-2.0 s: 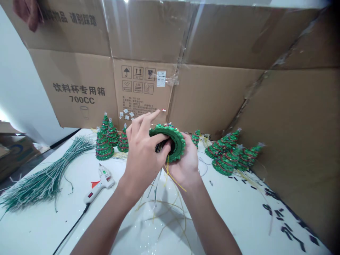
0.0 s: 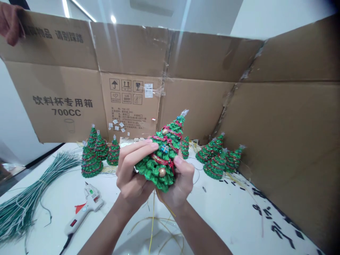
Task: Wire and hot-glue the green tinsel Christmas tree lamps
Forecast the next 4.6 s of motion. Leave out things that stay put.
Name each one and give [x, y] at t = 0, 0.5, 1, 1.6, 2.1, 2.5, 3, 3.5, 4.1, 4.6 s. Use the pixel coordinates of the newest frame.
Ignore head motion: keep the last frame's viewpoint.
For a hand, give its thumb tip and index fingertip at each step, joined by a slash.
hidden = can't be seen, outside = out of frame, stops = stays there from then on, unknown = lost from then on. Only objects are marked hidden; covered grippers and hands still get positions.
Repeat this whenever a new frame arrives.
green Christmas tree lamp with star: [164, 153] [161, 152] [156, 148] [155, 148] [155, 151] [157, 151] [159, 152] [165, 144] [170, 136] [170, 138]
left hand: [161, 165]/[151, 178] [160, 164]/[151, 174] [154, 161]/[147, 166] [152, 162]/[142, 172] [154, 163]/[151, 155] [161, 172]/[156, 156] [158, 168]/[148, 147] [159, 157]/[158, 162] [163, 151]/[165, 148] [155, 149]/[152, 117]
right hand: [174, 153]/[170, 130] [172, 151]/[168, 129] [167, 149]/[161, 125] [163, 147]/[156, 127] [168, 153]/[158, 131] [164, 155]/[158, 131] [165, 156]/[162, 135] [174, 148]/[170, 135] [177, 140]/[181, 127] [174, 144]/[181, 125]

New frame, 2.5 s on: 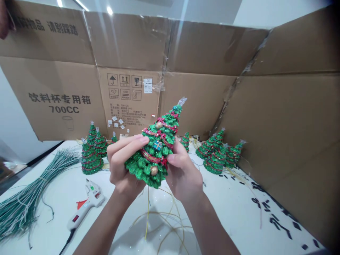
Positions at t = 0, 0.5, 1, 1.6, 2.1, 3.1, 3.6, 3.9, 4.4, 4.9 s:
green Christmas tree lamp with star: [157, 147] [160, 148] [166, 140] [170, 131] [170, 134] [165, 134] [166, 134] [165, 135] [164, 134] [162, 134]
left hand: [162, 168]/[156, 153] [158, 165]/[148, 144] [159, 153]/[158, 159] [164, 147]/[165, 144] [155, 145]/[151, 112] [146, 149]/[145, 111] [154, 161]/[156, 118] [153, 160]/[161, 121] [150, 157]/[142, 113] [147, 150]/[144, 111]
right hand: [165, 151]/[158, 127] [165, 153]/[162, 130] [174, 143]/[171, 130] [178, 136]/[181, 122] [174, 140]/[182, 120] [175, 139]/[176, 123] [172, 140]/[175, 123] [172, 141]/[175, 122] [171, 141]/[178, 119] [170, 141]/[175, 120]

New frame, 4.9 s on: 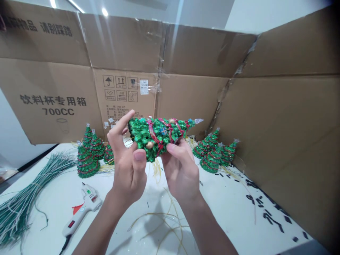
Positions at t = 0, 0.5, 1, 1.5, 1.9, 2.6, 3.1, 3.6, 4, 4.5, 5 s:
green Christmas tree lamp with star: [158, 135] [158, 135] [156, 135] [160, 134] [167, 132] [165, 131] [164, 131] [165, 132] [160, 132] stops
left hand: [143, 151]/[140, 112] [150, 152]/[158, 144] [151, 148]/[158, 142] [149, 146]/[161, 142] [144, 141]/[152, 145] [144, 141]/[148, 149] [143, 139]/[150, 146] [143, 141]/[153, 142] [146, 145]/[150, 145] [148, 145]/[153, 143] [148, 144]/[149, 147]
right hand: [166, 141]/[171, 120] [164, 141]/[166, 130] [164, 139]/[166, 122] [165, 140]/[170, 122] [157, 140]/[177, 121] [157, 140]/[179, 117] [161, 136]/[177, 115] [162, 138]/[174, 122] [163, 137]/[170, 122] stops

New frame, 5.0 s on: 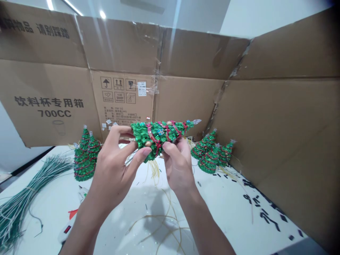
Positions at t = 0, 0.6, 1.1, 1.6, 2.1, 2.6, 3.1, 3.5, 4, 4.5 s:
green Christmas tree lamp with star: [159, 136] [157, 132] [171, 141] [171, 146] [166, 152] [167, 152] [166, 152] [162, 148] [157, 146] [162, 142]
left hand: [146, 146]/[147, 148] [128, 133]/[128, 154] [148, 151]/[142, 162] [164, 171]/[165, 159] [146, 158]/[157, 159] [143, 158]/[155, 160] [141, 158]/[154, 158] [157, 159]/[153, 146] [155, 170]/[150, 137] [152, 169]/[151, 135]
right hand: [161, 138]/[168, 123] [166, 132]/[169, 124] [181, 127]/[181, 128] [179, 133]/[178, 129] [169, 133]/[171, 133] [170, 136]/[173, 133] [169, 135]/[172, 133] [165, 133]/[173, 129] [172, 133]/[170, 123] [174, 136]/[178, 118]

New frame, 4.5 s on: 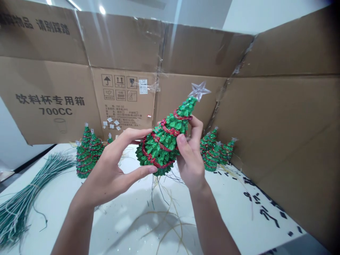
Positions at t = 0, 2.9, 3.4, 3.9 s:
green Christmas tree lamp with star: [166, 140] [129, 179] [134, 166] [157, 155]
right hand: [177, 133]/[182, 115] [117, 181]/[125, 170] [129, 161]/[135, 155] [165, 144]/[161, 135]

